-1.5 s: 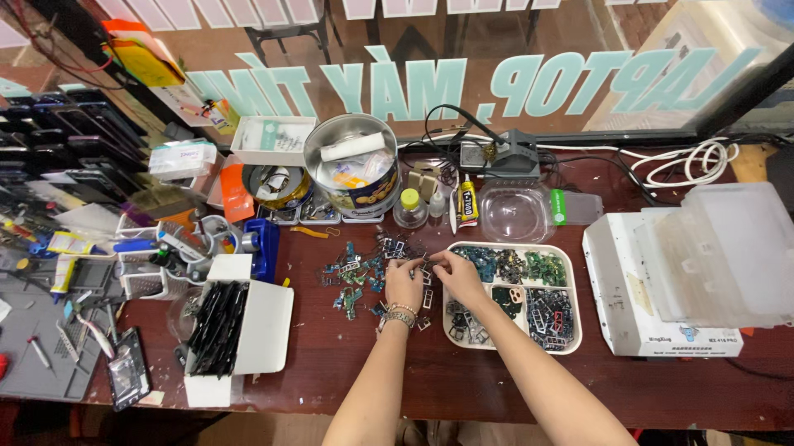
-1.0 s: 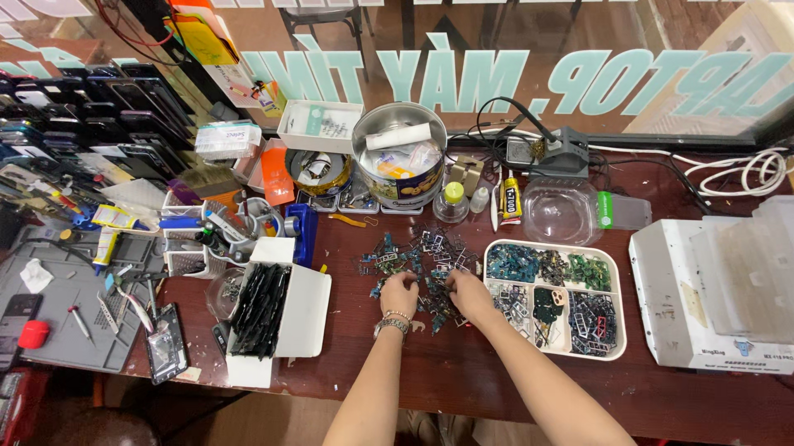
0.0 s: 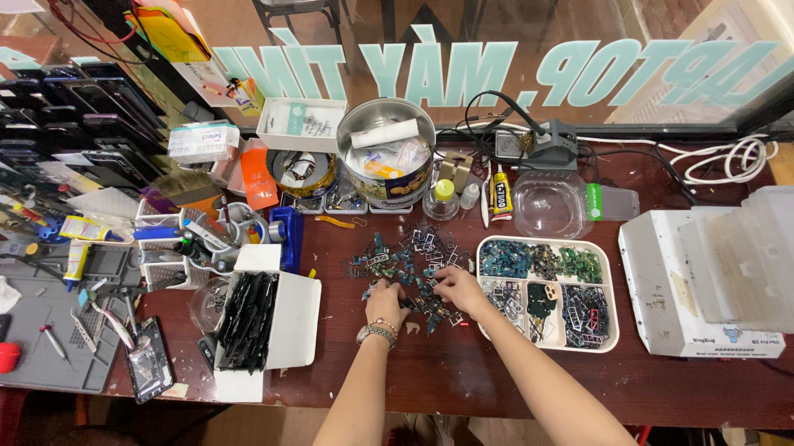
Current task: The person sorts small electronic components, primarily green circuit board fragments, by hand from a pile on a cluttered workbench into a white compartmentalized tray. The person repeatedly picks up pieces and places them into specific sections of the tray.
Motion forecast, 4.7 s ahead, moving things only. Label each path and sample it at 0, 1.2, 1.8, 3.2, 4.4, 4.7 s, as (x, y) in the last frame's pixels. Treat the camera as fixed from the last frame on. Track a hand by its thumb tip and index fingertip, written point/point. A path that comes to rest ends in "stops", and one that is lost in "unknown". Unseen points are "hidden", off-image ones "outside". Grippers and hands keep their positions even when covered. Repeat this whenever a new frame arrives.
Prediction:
blue-green circuit board fragment: (427, 287) (436, 273) (504, 249) hidden hidden hidden
left hand: (407, 313)/(400, 297) (428, 278)/(418, 273) (486, 262)/(497, 249) (531, 246)/(529, 242) (508, 272)/(513, 269) (448, 275)/(451, 271)
right hand: (435, 288)/(436, 277) (444, 286)/(444, 283) (516, 247)/(515, 241) (557, 251)/(554, 239) (527, 302)/(526, 292) (500, 297)/(500, 286)

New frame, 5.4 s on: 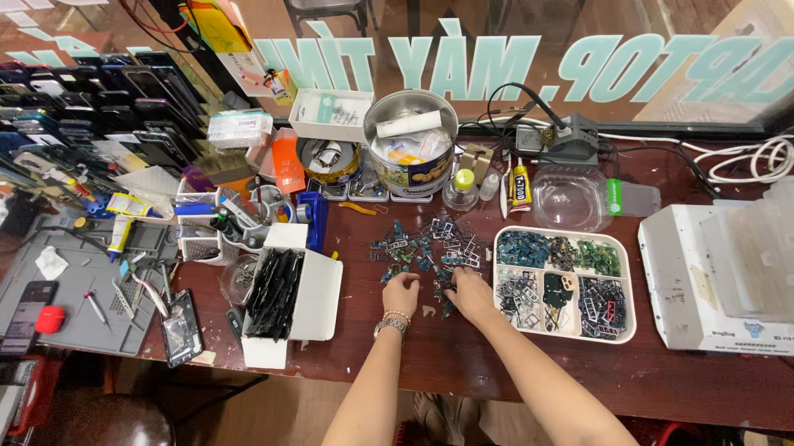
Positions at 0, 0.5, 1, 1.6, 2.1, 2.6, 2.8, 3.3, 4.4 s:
small dark circuit board pieces: hidden hidden (460, 261) (502, 280) (506, 271) (526, 280) (542, 266) (562, 250) hidden
left hand: (415, 282)/(416, 279) (440, 291)/(426, 286) (453, 267)/(451, 262) (503, 286)/(498, 281) (503, 270)/(504, 266) (520, 277)/(520, 273) (536, 270)/(538, 264) (544, 263)/(551, 252) (403, 266)/(401, 264)
right hand: (448, 293)/(456, 282) (457, 281)/(458, 279) (470, 274)/(467, 259) (511, 289)/(508, 286) (534, 288)/(532, 281) (534, 290)/(532, 284) (547, 275)/(546, 270) (572, 260)/(576, 250) (432, 270)/(432, 261)

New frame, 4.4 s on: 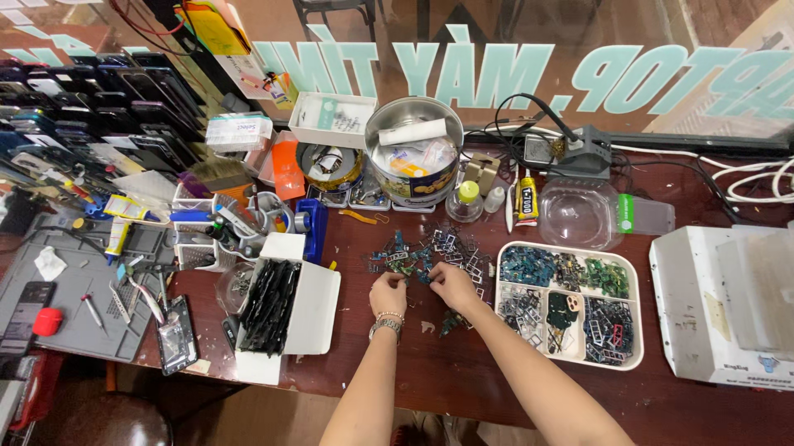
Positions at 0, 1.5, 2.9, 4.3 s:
teal circuit board fragment: (424, 275) (432, 280) (523, 290) (520, 270)
left hand: (402, 280)/(400, 278) (428, 267)/(431, 266) (510, 296)/(512, 284) (504, 283)/(507, 263)
right hand: (432, 286)/(433, 276) (462, 269)/(469, 258) (540, 304)/(541, 294) (533, 278)/(533, 265)

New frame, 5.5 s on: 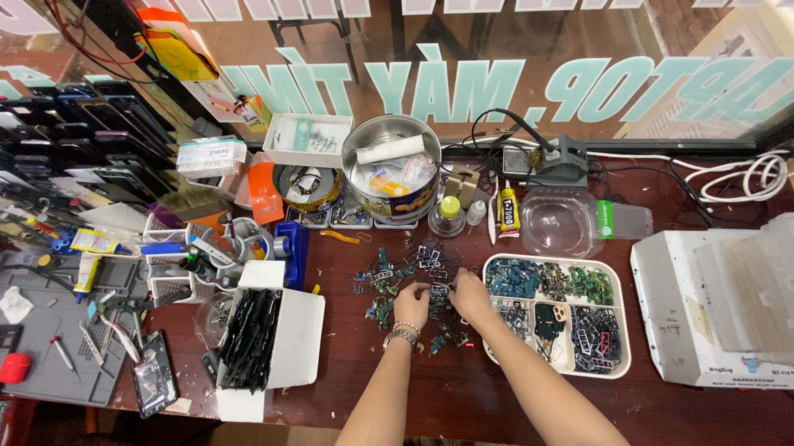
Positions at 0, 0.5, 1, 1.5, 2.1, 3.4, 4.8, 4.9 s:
silver SIM card tray: hidden (446, 281) (485, 286) (558, 312) hidden hidden hidden hidden
left hand: (427, 290)/(427, 285) (445, 285)/(444, 283) (478, 293)/(479, 290) (544, 315)/(547, 309) (531, 314)/(537, 303) (412, 306)/(411, 302) (423, 308)/(415, 292) (424, 310)/(417, 301)
right hand: (452, 293)/(459, 281) (451, 283)/(452, 280) (493, 291)/(488, 284) (562, 312)/(562, 308) (551, 304)/(546, 298) (435, 316)/(437, 297) (455, 292)/(454, 291) (457, 293)/(456, 292)

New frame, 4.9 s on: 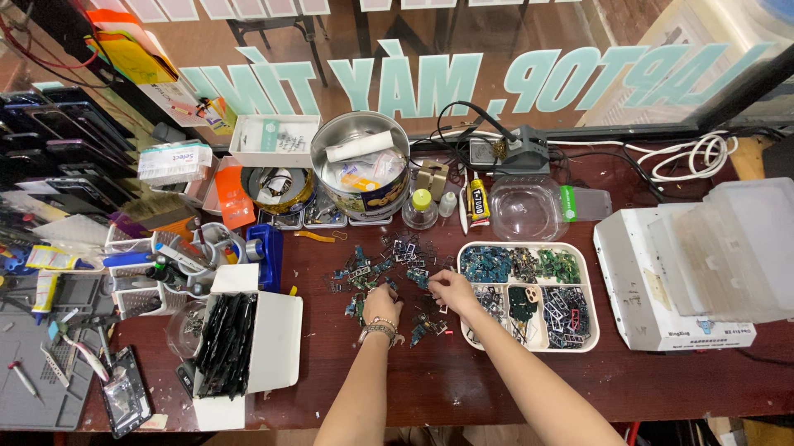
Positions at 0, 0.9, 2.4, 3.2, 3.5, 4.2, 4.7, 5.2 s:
small dark circuit board fragment: (429, 284) (511, 262) (513, 270) hidden hidden hidden hidden hidden
left hand: (400, 305)/(392, 296) (484, 269)/(478, 267) (507, 263)/(508, 262) (402, 295)/(400, 291) (394, 303)/(393, 299) (386, 302)/(385, 299) (383, 287)/(390, 271) (383, 293)/(380, 286)
right hand: (431, 285)/(430, 284) (513, 270)/(511, 263) (525, 280)/(522, 275) (442, 305)/(439, 296) (427, 307)/(439, 299) (408, 303)/(409, 296) (414, 296)/(413, 289) (411, 289)/(414, 284)

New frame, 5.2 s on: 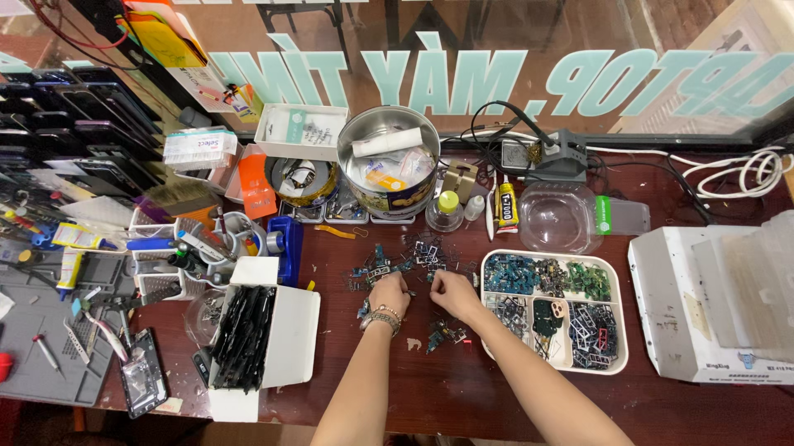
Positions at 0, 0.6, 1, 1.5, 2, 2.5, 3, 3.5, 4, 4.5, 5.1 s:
blue circuit board fragment: hidden (447, 289) (495, 301) (524, 267) hidden hidden hidden hidden hidden hidden hidden
small dark SIM card tray: hidden hidden hidden hidden hidden hidden hidden (432, 304) (412, 299) (401, 306) (468, 295)
left hand: (404, 296)/(402, 289) (447, 301)/(443, 300) (491, 314)/(486, 305) (480, 283)/(485, 281) (488, 290)/(493, 288) (442, 302)/(440, 298) (419, 316)/(419, 314) (427, 308)/(425, 301) (404, 297)/(406, 296) (399, 307)/(398, 296) (463, 301)/(462, 294)
right hand: (434, 296)/(438, 290) (456, 281)/(450, 281) (498, 295)/(499, 295) (528, 265)/(529, 264) (521, 308)/(517, 298) (487, 316)/(485, 309) (444, 331)/(442, 320) (439, 310)/(441, 301) (446, 303)/(442, 295) (427, 315)/(430, 305) (472, 303)/(473, 299)

